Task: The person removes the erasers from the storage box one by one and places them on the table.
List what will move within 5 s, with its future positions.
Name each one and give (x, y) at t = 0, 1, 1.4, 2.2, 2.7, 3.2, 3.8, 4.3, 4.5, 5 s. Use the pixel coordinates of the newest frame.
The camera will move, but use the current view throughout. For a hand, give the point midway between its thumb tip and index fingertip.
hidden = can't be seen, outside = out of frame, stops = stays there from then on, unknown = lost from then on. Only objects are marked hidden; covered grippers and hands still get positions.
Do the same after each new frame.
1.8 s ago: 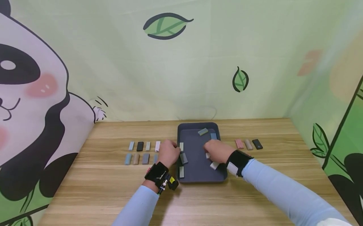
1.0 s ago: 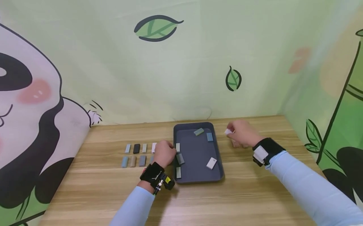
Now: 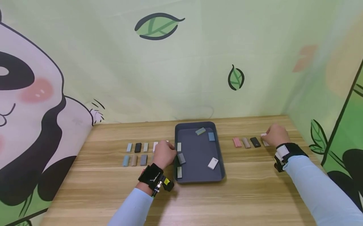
white eraser with small mark: (213, 163) (213, 163) (213, 163) (211, 166) (207, 165) (222, 139) (266, 123) (275, 138) stops
right hand: (255, 135) (228, 129) (203, 151) (205, 160) (203, 161) (214, 139) (256, 123) (266, 134) (265, 135) (265, 132)

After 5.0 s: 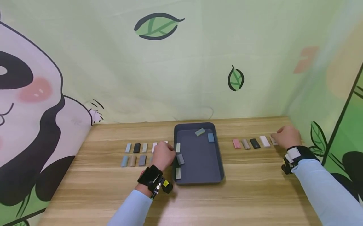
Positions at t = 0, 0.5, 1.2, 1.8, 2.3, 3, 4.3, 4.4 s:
gray eraser: (180, 159) (180, 159) (180, 159) (178, 156) (182, 158) (211, 142) (240, 153) (240, 154)
right hand: (265, 133) (234, 124) (185, 147) (178, 154) (182, 155) (207, 141) (235, 153) (234, 150)

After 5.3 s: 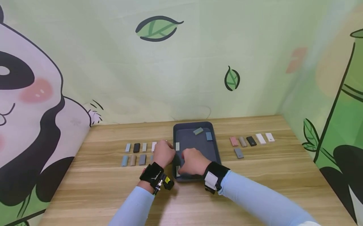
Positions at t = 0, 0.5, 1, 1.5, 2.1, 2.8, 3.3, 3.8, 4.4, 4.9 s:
pale green eraser: (178, 171) (179, 170) (179, 169) (180, 168) (216, 146) (248, 150) stops
right hand: (179, 162) (176, 166) (177, 165) (180, 164) (214, 146) (243, 148) (240, 150) (236, 142) (190, 136) (176, 144)

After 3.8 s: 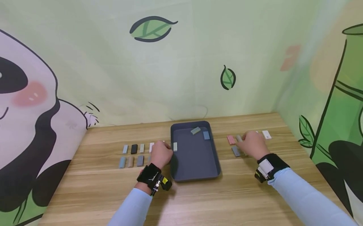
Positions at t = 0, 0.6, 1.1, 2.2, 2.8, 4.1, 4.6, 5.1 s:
pale green eraser: (175, 146) (175, 146) (175, 146) (176, 149) (186, 149) (255, 147) (252, 147) hidden
right hand: (233, 141) (188, 136) (174, 144) (173, 148) (184, 151) (246, 144) (243, 143) (223, 129)

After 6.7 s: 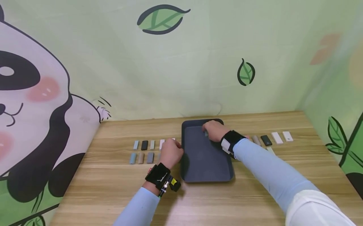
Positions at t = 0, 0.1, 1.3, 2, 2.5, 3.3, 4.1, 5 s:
teal green eraser: (206, 133) (205, 134) (237, 125) (281, 141) (283, 148) (283, 152) stops
right hand: (203, 131) (202, 132) (229, 123) (269, 138) (272, 144) (262, 131) (209, 129) (208, 137)

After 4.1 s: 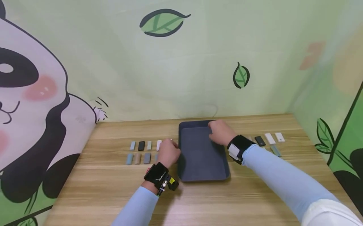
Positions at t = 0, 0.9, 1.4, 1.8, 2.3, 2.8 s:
blue eraser: hidden hidden (207, 139) (214, 136) (255, 133) (286, 144)
right hand: (206, 129) (205, 137) (204, 139) (209, 136) (245, 132) (274, 142)

